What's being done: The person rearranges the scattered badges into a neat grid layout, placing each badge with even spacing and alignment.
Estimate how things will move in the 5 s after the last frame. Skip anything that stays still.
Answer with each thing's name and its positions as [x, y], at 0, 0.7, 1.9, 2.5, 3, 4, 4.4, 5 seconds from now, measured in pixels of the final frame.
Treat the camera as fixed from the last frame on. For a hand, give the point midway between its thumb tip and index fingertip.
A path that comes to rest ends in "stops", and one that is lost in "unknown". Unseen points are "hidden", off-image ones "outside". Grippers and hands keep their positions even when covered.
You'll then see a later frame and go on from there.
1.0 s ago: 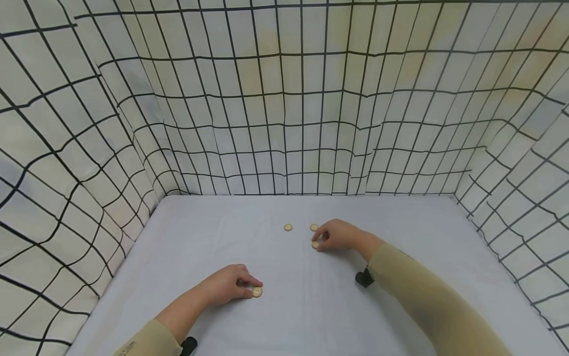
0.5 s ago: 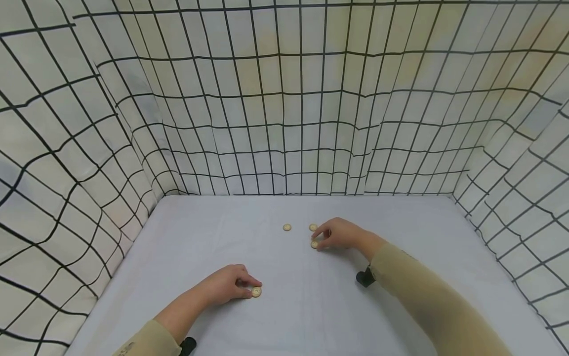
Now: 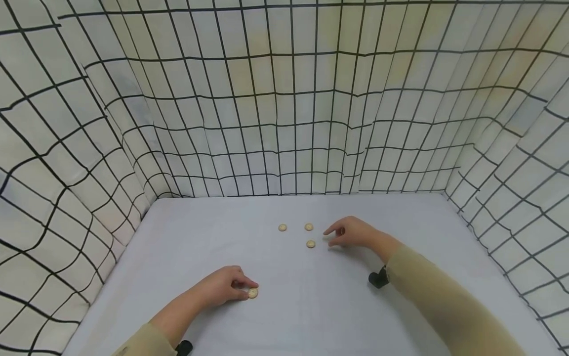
small round cream badge: [253, 293] [253, 293] [253, 294] [252, 293] [252, 294] [271, 261] [280, 249] [281, 241]
left hand: [243, 291] [244, 291] [243, 294] [243, 294] [243, 294] [260, 262] [269, 249] [270, 240]
right hand: [315, 239] [333, 240] stops

